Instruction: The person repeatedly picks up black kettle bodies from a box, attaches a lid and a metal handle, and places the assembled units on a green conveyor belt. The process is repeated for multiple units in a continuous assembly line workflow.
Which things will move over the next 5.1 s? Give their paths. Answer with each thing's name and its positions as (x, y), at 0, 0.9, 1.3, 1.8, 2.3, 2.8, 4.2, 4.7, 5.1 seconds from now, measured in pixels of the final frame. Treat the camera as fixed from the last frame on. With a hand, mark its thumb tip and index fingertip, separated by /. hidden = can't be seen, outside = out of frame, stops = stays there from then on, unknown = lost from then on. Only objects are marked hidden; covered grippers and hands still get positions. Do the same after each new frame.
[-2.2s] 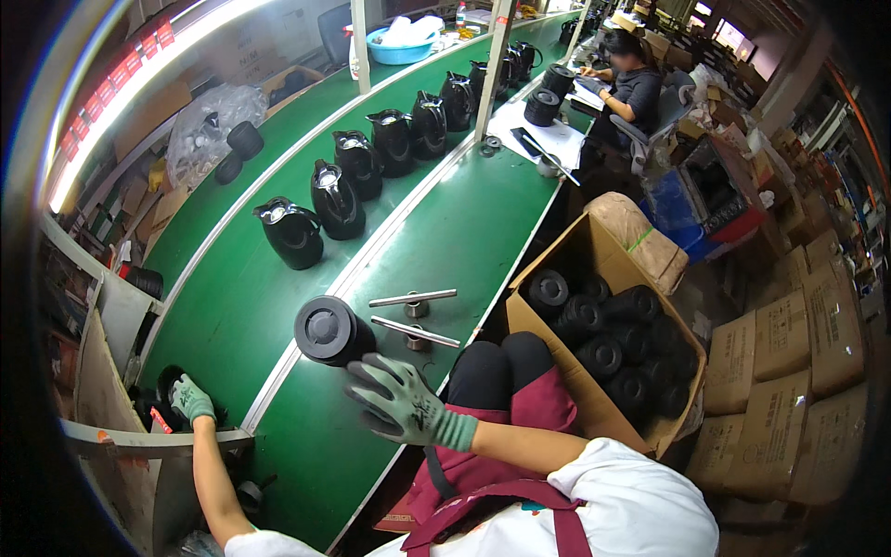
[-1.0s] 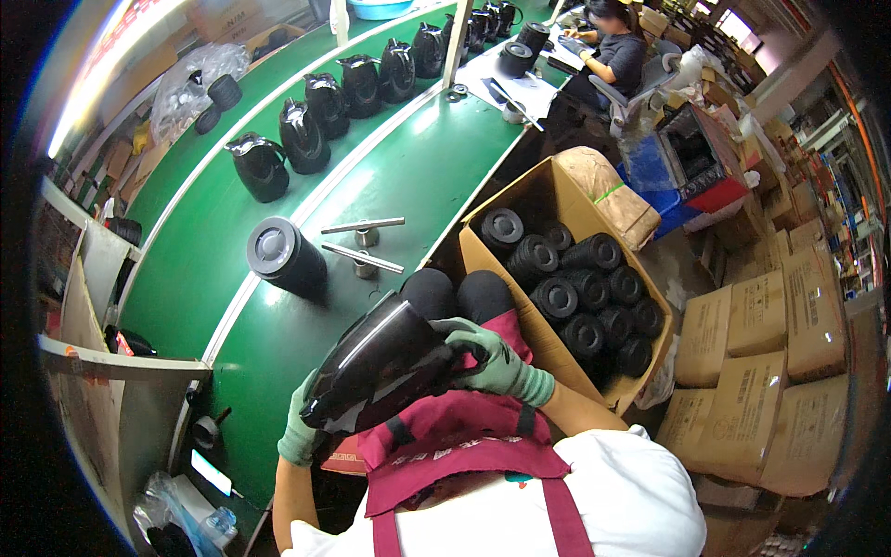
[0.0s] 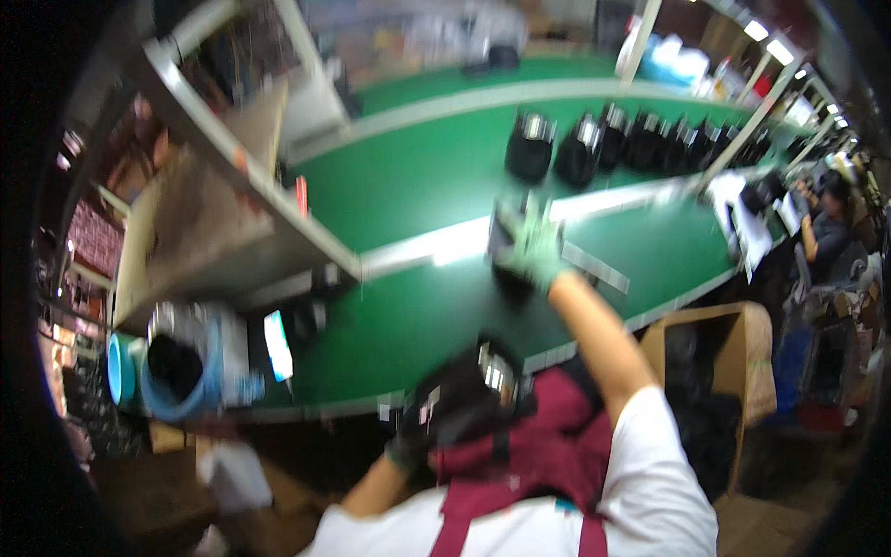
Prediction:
black kettle body: (462, 397) (528, 377) (542, 382) (545, 389) (571, 408) (568, 404) (580, 397) (586, 406) (575, 408)
round black base cap: (518, 226) (622, 385) (632, 391) (628, 398) (636, 412) (643, 427) (665, 378) (673, 388) (649, 400)
left hand: (462, 382)/(473, 371) (501, 353)/(510, 342) (554, 363)/(559, 349) (590, 378)/(594, 363) (604, 376)/(607, 357) (485, 359)/(505, 350) (521, 392)/(527, 373) (509, 396)/(514, 385) (521, 408)/(530, 368)
right hand: (487, 261)/(497, 201) (597, 419)/(625, 352) (615, 411)/(638, 358) (629, 400)/(634, 361) (635, 435)/(664, 403) (648, 429)/(665, 385) (654, 394)/(644, 364) (655, 402)/(644, 371) (660, 401)/(649, 358)

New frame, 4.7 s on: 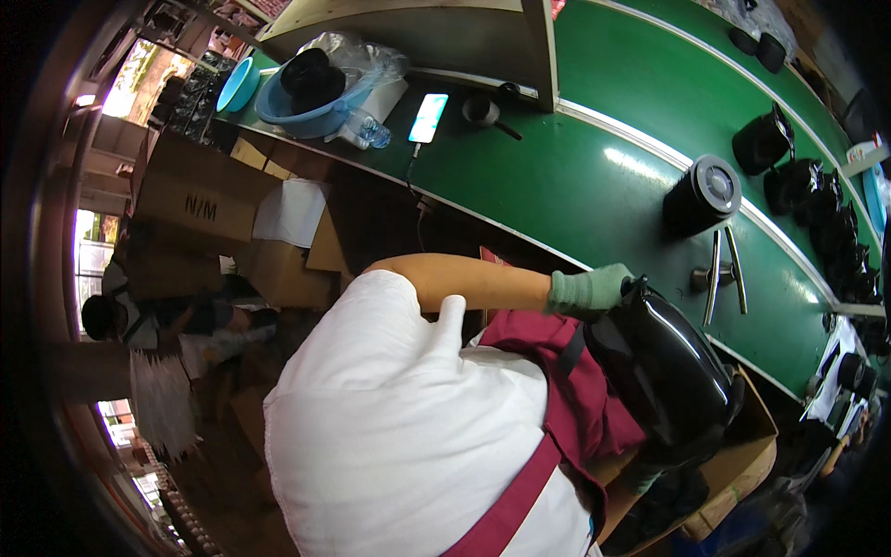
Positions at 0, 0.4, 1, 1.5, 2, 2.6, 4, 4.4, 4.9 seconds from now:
black kettle body: (663, 369) (662, 350) (657, 359) (637, 309) (580, 283) (588, 286) (735, 121) stops
black kettle body: hidden (547, 13) (547, 13) (547, 13) (547, 13) (547, 13) (577, 10) (559, 190) (608, 309)
round black base cap: (721, 422) (715, 410) (702, 432) (683, 366) (624, 295) (648, 321) hidden hidden hidden
left hand: (617, 304)/(626, 299) (640, 315)/(664, 292) (677, 292)/(681, 304) (657, 247)/(659, 248) (583, 285)/(603, 287) (572, 233)/(585, 228) (569, 24)/(572, 23) (558, 220)/(563, 217) (549, 279)/(568, 246)
right hand: (707, 417)/(714, 387) (725, 416)/(739, 375) (654, 431)/(698, 425) (672, 358)/(700, 337) (696, 351)/(712, 315) (630, 327)/(657, 291) (657, 323)/(669, 308) (595, 255)/(614, 199) (643, 356)/(673, 332)

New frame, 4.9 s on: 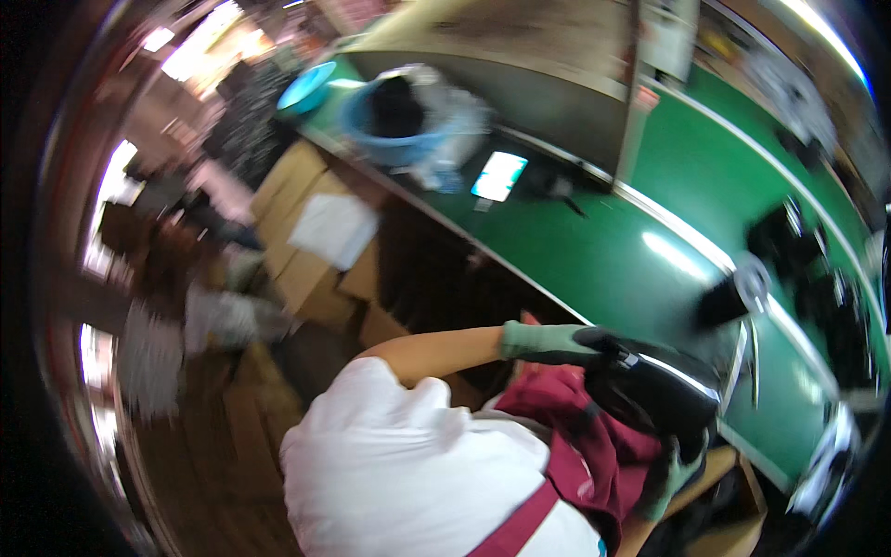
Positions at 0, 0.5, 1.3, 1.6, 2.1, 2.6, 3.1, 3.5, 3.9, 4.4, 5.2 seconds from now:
black kettle body: (651, 390) (638, 410) (620, 346) (615, 330) (658, 363) (654, 396) (662, 421) (654, 416) (665, 412) (650, 421) (651, 434)
round black base cap: (752, 284) (752, 284) (752, 284) (745, 279) (719, 404) (710, 446) (722, 470) (695, 478) (711, 472) (691, 484) (689, 495)
left hand: (599, 356)/(619, 329) (606, 375)/(623, 362) (604, 333)/(620, 331) (585, 331)/(604, 318) (624, 333)/(638, 329) (633, 362)/(652, 343) (639, 385)/(659, 369) (665, 374)/(679, 361) (658, 368)/(664, 365) (654, 381)/(661, 375) (671, 395)/(681, 382)
right hand: (663, 438)/(693, 419) (656, 461)/(684, 433) (732, 333)/(768, 315) (727, 283)/(757, 253) (694, 421)/(733, 384) (683, 447)/(737, 422) (690, 459)/(728, 445) (705, 480)/(710, 455) (698, 485)/(726, 457) (695, 488)/(721, 456) (705, 479)/(723, 453)

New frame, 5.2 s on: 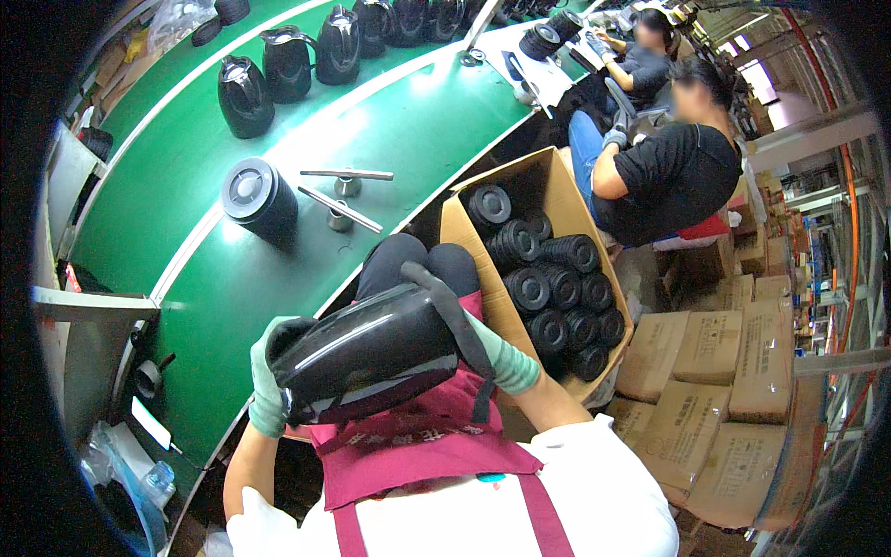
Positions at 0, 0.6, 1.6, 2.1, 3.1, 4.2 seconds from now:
black kettle body: (369, 354) (378, 337) (333, 307) (177, 247) (220, 139) (220, 139)
black kettle body: hidden hidden (84, 278) (84, 278) (84, 295) (315, 355)
round black base cap: (448, 327) (455, 321) (423, 293) hidden hidden hidden
left hand: (314, 349)/(308, 324) (334, 365)/(320, 313) (223, 292)/(228, 274) (166, 242)/(155, 225) (96, 267)/(92, 261) (280, 367)/(286, 340)
right hand: (430, 310)/(411, 270) (457, 309)/(430, 274) (384, 333)/(386, 292) (363, 307)/(354, 290) (319, 368)/(310, 322) (413, 364)/(407, 307)

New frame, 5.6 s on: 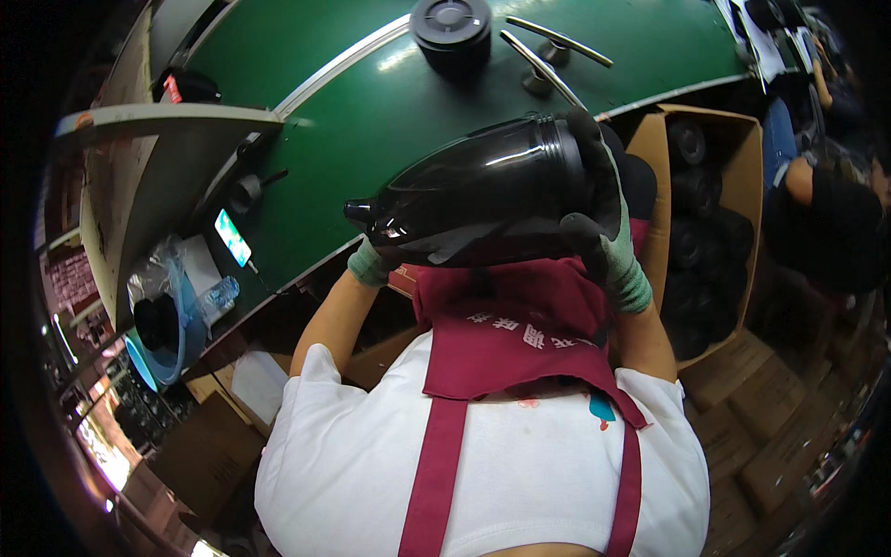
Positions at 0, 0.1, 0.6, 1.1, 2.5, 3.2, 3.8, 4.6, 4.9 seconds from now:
black kettle body: (471, 195) (487, 202) (510, 234) (555, 246) (548, 243) (564, 241) (665, 261) (665, 258) (605, 271)
round black base cap: (574, 174) (592, 187) (606, 223) (650, 238) (640, 239) (635, 240) (681, 246) (738, 255) (608, 221)
left hand: (422, 233)/(431, 196) (431, 237)/(442, 200) (435, 209)/(442, 170) (457, 212)/(466, 177) (446, 209)/(457, 172) (492, 215)/(502, 162) (621, 310)/(664, 249) (552, 293)/(583, 266) (545, 97)/(560, 61)
right hand: (553, 226)/(574, 123) (573, 238)/(596, 138) (614, 238)/(610, 169) (643, 266)/(651, 187) (634, 255)/(639, 194) (599, 235)/(620, 184) (665, 239)/(641, 204) (691, 261)/(712, 229) (595, 237)/(615, 198)

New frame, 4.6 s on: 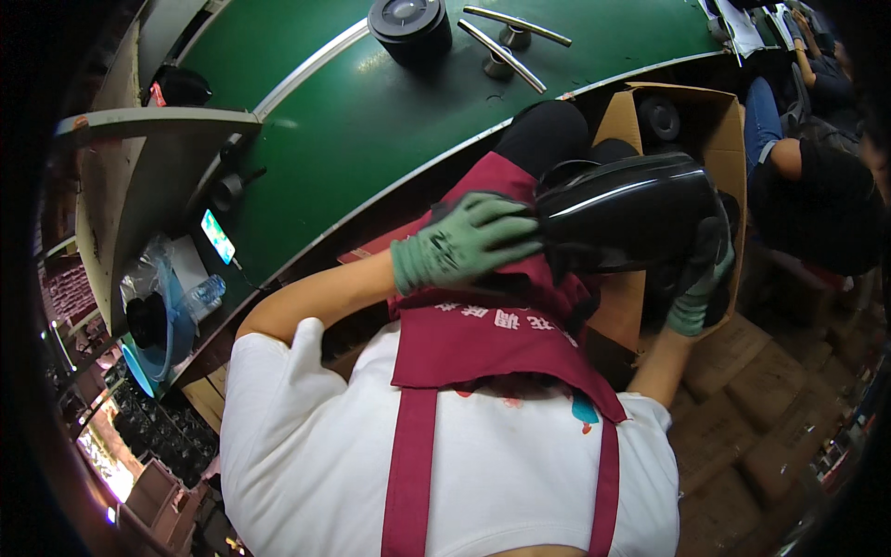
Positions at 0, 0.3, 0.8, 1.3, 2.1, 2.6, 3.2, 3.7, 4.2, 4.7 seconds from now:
black kettle body: (620, 213) (564, 238) (593, 235) (593, 235) (593, 235) (593, 235) (593, 235) (583, 220) (472, 151) (374, 144)
round black base cap: (713, 216) (571, 191) (592, 188) (587, 197) (573, 212) (531, 164) (537, 201) (580, 189) (430, 93) hidden
metal T-handle wrench: (500, 57) (503, 57) (618, 136) (614, 167) (599, 186) (577, 177) (551, 167) (588, 72) (505, 64) (505, 64)
left hand: (513, 266)/(541, 234) (507, 80)/(519, 43) (600, 152)/(632, 120) (589, 172)/(598, 154) (600, 123)/(594, 81) (575, 174)/(549, 166) (514, 163)/(549, 147) (546, 201)/(564, 135) (411, 132)/(428, 106) (393, 179)/(365, 128)
right hand: (662, 228)/(683, 193) (561, 210)/(578, 170) (717, 179)/(690, 138) (671, 201)/(641, 186) (632, 133)/(642, 111) (519, 111)/(515, 102) (560, 158)/(580, 172) (599, 98)/(608, 89) (542, 117)/(531, 95) (427, 171)/(437, 147)

